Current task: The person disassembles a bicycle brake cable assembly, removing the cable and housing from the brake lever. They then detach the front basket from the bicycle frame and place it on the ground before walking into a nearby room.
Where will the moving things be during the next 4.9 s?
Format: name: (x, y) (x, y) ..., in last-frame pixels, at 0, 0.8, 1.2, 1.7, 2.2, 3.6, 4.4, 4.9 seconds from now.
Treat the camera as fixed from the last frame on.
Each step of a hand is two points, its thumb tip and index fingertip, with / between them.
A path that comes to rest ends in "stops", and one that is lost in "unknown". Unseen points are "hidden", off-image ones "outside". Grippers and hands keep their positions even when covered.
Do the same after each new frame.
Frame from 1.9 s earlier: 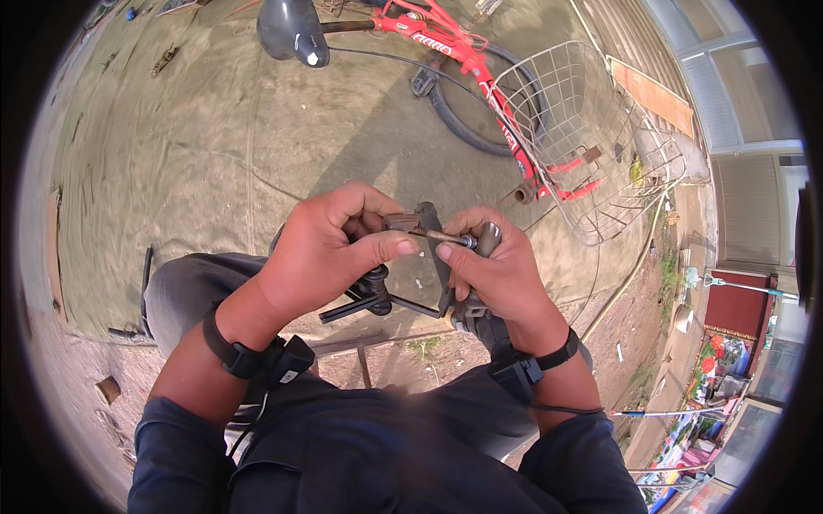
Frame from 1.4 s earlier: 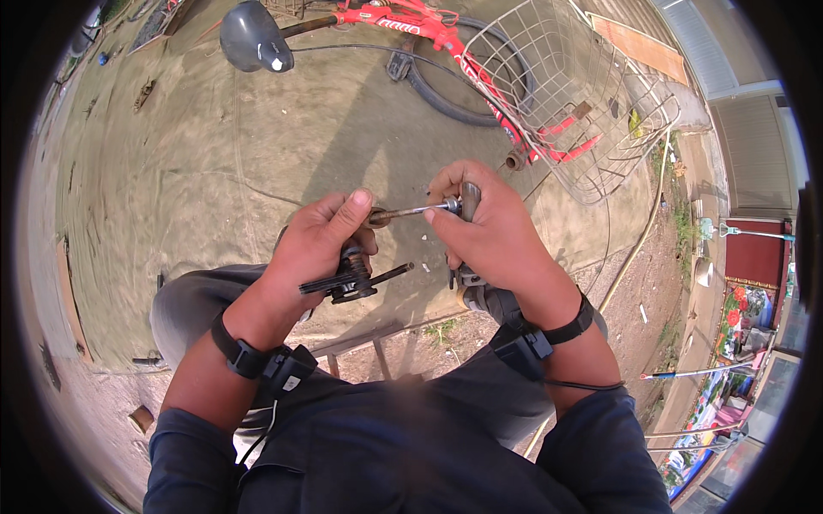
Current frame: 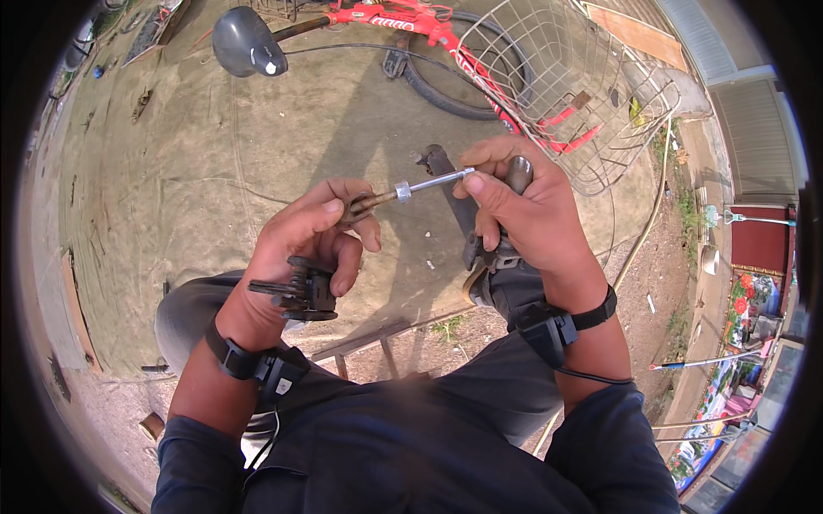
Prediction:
right hand: (471, 176)/(466, 164) (478, 167)/(478, 185) (472, 161)/(471, 187) (475, 174)/(465, 168) (475, 169)/(465, 166) (461, 173)/(463, 183) (466, 183)/(464, 167) (466, 181)/(456, 171)

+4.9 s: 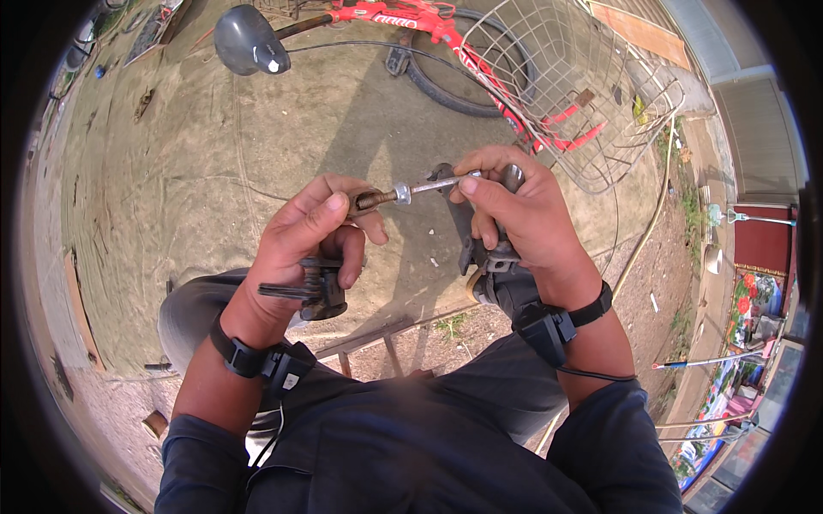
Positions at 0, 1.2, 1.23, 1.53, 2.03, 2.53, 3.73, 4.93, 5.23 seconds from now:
long stem bolt with rusty wedge nut: (410, 190) (408, 193) (408, 193) (408, 190) (408, 187) (410, 193) (410, 188) (363, 202) (351, 194)
black folding hex key multi-tool: (319, 289) (315, 298) (315, 298) (316, 298) (323, 299) (329, 301) (320, 297) (307, 293) (301, 287)
dark folding handlebar stem with clamp lever: (472, 247) (465, 245) (465, 245) (464, 245) (464, 248) (464, 249) (471, 243) (435, 275) (429, 272)
left hand: (335, 191)/(368, 192) (337, 215)/(360, 183) (338, 216)/(360, 182) (339, 215)/(357, 180) (349, 218)/(362, 180) (354, 217)/(367, 182) (338, 211)/(367, 178) (323, 223)/(323, 183) (305, 208)/(308, 169)
right hand: (471, 179)/(461, 168) (476, 192)/(474, 176) (476, 192)/(474, 176) (476, 189)/(473, 173) (476, 183)/(470, 171) (473, 182)/(465, 175) (475, 184)/(464, 167) (411, 200)/(397, 197) (413, 203)/(395, 193)

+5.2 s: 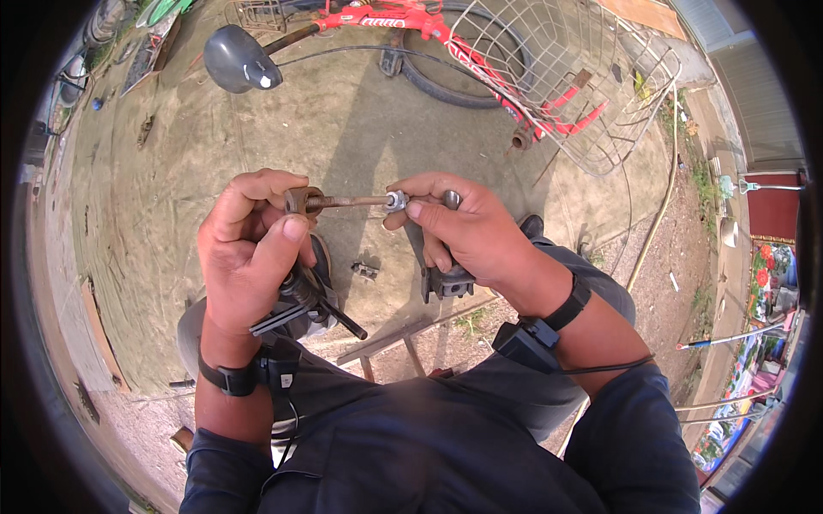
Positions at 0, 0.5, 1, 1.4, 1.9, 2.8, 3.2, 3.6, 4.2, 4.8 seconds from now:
long stem bolt with rusty wedge nut: (347, 202) (352, 200) (358, 200) (353, 199) (357, 202) (358, 201) (354, 195) (352, 198) (365, 205) (380, 200)
black folding hex key multi-tool: (304, 298) (298, 296) (304, 297) (302, 293) (303, 296) (302, 293) (297, 278) (310, 284) (322, 282) (315, 293)
left hand: (301, 221)/(299, 182) (296, 217)/(297, 180) (307, 222)/(308, 185) (299, 219)/(302, 180) (296, 220)/(310, 177) (304, 213)/(305, 175) (295, 191)/(305, 163) (304, 195)/(305, 173) (324, 208)/(319, 178) (320, 200)/(327, 175)
right hand: (412, 204)/(394, 196) (421, 194)/(402, 197) (423, 189)/(406, 188) (421, 192)/(407, 202) (423, 181)/(420, 226) (421, 178)/(426, 226) (424, 180)/(420, 228) (416, 183)/(403, 222) (399, 212)/(391, 215) (407, 209)/(400, 211)

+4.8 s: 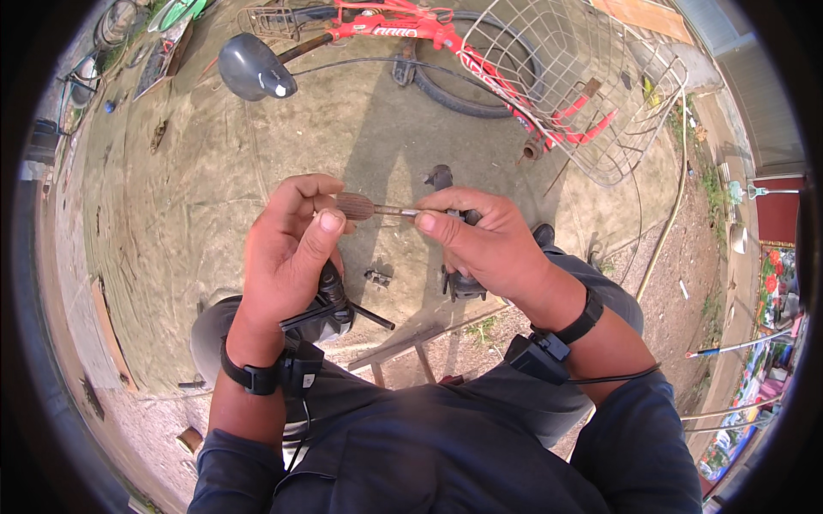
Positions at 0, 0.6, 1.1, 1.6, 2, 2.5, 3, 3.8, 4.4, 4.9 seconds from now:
long stem bolt with rusty wedge nut: (396, 211) (400, 209) (403, 208) (404, 208) (403, 210) (405, 209) (406, 210) (408, 209) (410, 213) (417, 215)
left hand: (338, 211)/(344, 186) (339, 216)/(343, 201) (349, 219)/(348, 192) (347, 216)/(350, 194) (350, 216)/(351, 196) (353, 220)/(353, 198) (357, 222)/(354, 193) (346, 214)/(351, 196) (367, 230)/(369, 197) (367, 234)/(368, 208)
right hand: (422, 219)/(415, 221) (426, 219)/(420, 219) (427, 217)/(423, 217) (427, 216)/(423, 215) (426, 218)/(423, 215) (428, 217)/(423, 216) (427, 217)/(423, 217) (429, 216)/(424, 217) (429, 218)/(427, 218) (436, 221)/(433, 222)

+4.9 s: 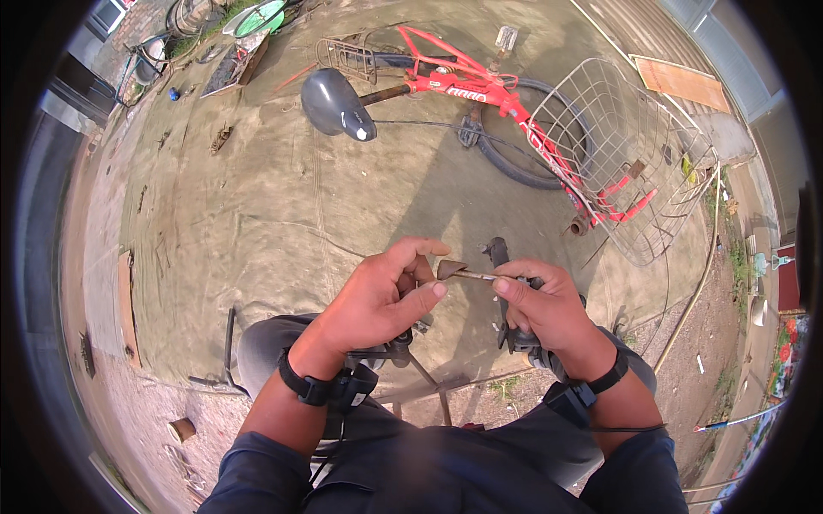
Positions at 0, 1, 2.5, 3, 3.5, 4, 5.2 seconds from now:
black folding hex key multi-tool: (393, 348) (266, 368) (457, 295) (471, 278) (460, 270) (447, 259) (422, 249)
dark folding handlebar stem with clamp lever: (511, 326) (507, 327) (499, 340) (507, 329) (510, 321) (520, 314) (531, 300)
left hand: (443, 285)/(444, 263) (272, 340)/(262, 339) (437, 228)/(456, 245) (442, 238)/(471, 252) (456, 253)/(475, 260) (447, 250)/(459, 251) (429, 252)/(427, 252)
right hand: (497, 283)/(493, 283) (495, 274)/(486, 262) (467, 299)/(468, 281) (505, 254)/(488, 265) (542, 226)/(494, 240) (566, 218)/(521, 232) (637, 233)/(613, 274)

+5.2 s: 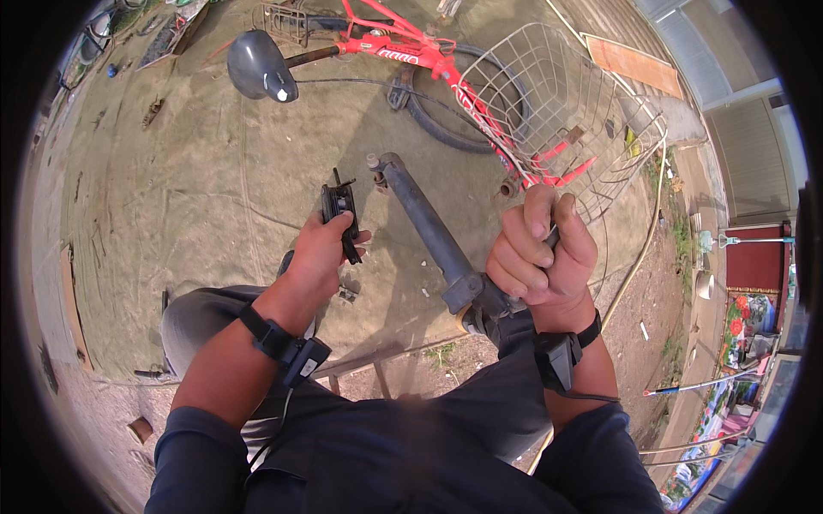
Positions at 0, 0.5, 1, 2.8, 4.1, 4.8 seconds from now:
black folding hex key multi-tool: (341, 212) (367, 238) (377, 258) (365, 254) hidden hidden
dark folding handlebar stem with clamp lever: (449, 260) (461, 256) (479, 221) (395, 258) (390, 282) (402, 268)
left hand: (347, 214)/(347, 215) (371, 254)/(361, 254) (374, 270)/(361, 263) (310, 160)/(359, 171) (357, 213)/(398, 185) (381, 263)/(410, 219)
right hand: (571, 188)/(543, 231) (585, 209)/(551, 252) (459, 295)/(458, 295) (370, 390)/(382, 377) (418, 261)/(439, 204) (461, 292)/(425, 205)

